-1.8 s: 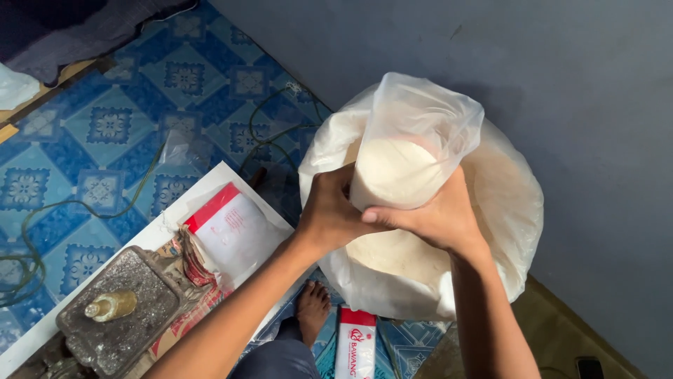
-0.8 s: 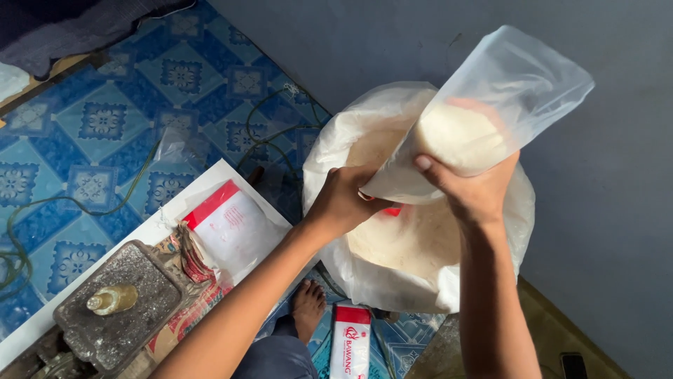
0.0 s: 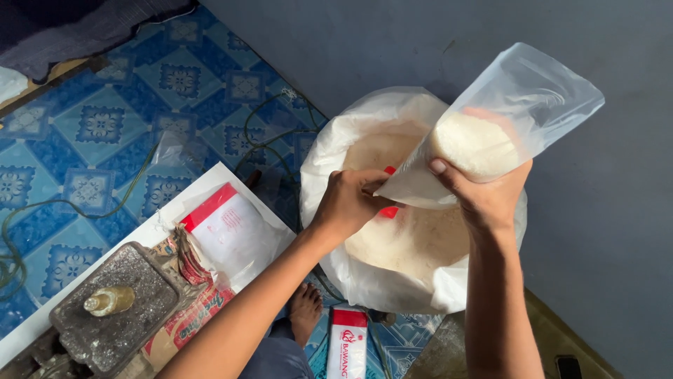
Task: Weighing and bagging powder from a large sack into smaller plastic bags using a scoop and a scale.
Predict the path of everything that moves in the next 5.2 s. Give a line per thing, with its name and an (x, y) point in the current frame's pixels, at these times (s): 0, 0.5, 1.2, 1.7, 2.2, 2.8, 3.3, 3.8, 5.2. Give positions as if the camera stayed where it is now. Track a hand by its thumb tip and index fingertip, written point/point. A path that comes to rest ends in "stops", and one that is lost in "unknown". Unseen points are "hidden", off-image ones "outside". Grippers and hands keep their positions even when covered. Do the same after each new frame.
clear plastic bag of white powder: (484, 137) (452, 137) outside outside outside outside outside outside hidden
left hand: (401, 207)/(402, 186) (363, 234)/(359, 182) outside outside outside outside outside outside unknown
right hand: (428, 160)/(477, 118) (389, 174)/(445, 116) outside outside outside outside outside outside outside

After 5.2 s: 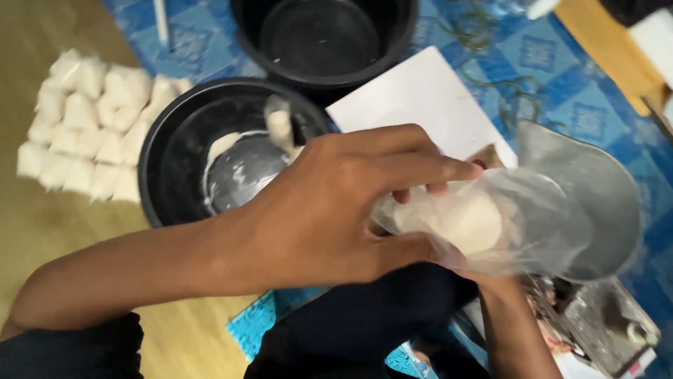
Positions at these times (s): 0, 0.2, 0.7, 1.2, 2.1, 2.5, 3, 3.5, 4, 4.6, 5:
clear plastic bag of white powder: (473, 221) (333, 204) (177, 189) (189, 187) (173, 200) (177, 198) (180, 199) (179, 200) (175, 198) (177, 197) (173, 187)
left hand: (450, 256)/(477, 170) (324, 207)/(343, 198) (225, 188)/(235, 187) (202, 183)/(204, 184) (165, 203)/(175, 205) (158, 200)/(171, 200) (159, 198)/(174, 198) (161, 200)/(178, 194) (146, 193)/(168, 185) (166, 194)/(173, 180) (166, 182)/(160, 160)
right hand: (398, 233)/(413, 164) (330, 222)/(334, 160) (304, 236)/(300, 181) (407, 240)/(436, 235) (412, 240)/(436, 234) (412, 238)/(435, 236) (410, 238)/(433, 233) (415, 239)/(435, 234) (414, 237)/(434, 235) (411, 237)/(431, 233) (392, 215)/(412, 218)

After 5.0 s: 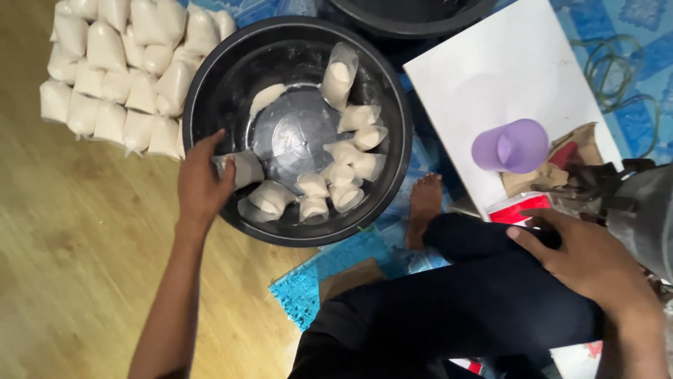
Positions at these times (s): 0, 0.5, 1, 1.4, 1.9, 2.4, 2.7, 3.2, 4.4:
clear plastic bag of white powder: (243, 168) (331, 190) hidden hidden hidden hidden hidden hidden hidden
left hand: (229, 158)/(222, 131) (433, 161)/(440, 134) outside outside outside (587, 372)/(616, 370) outside outside outside
right hand: (511, 228)/(524, 228) (584, 315)/(609, 267) outside outside outside outside outside outside outside

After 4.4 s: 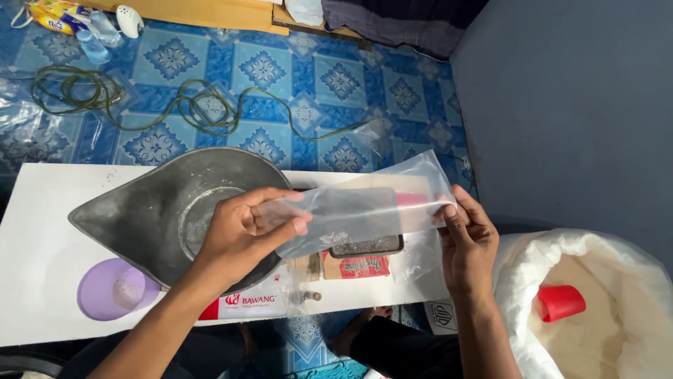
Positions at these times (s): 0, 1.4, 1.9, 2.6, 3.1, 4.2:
empty clear plastic bag: (357, 208) (377, 226) (368, 238) (351, 237) (354, 240) (290, 375)
left hand: (305, 227)/(303, 197) (382, 243)/(373, 226) (346, 234)/(354, 220) (336, 235)/(348, 215) (338, 249)/(347, 235) outside/(268, 366)
right hand: (450, 209)/(455, 191) (370, 246)/(391, 216) (384, 219)/(400, 212) (362, 235)/(353, 221) (376, 230)/(366, 219) (291, 345)/(279, 331)

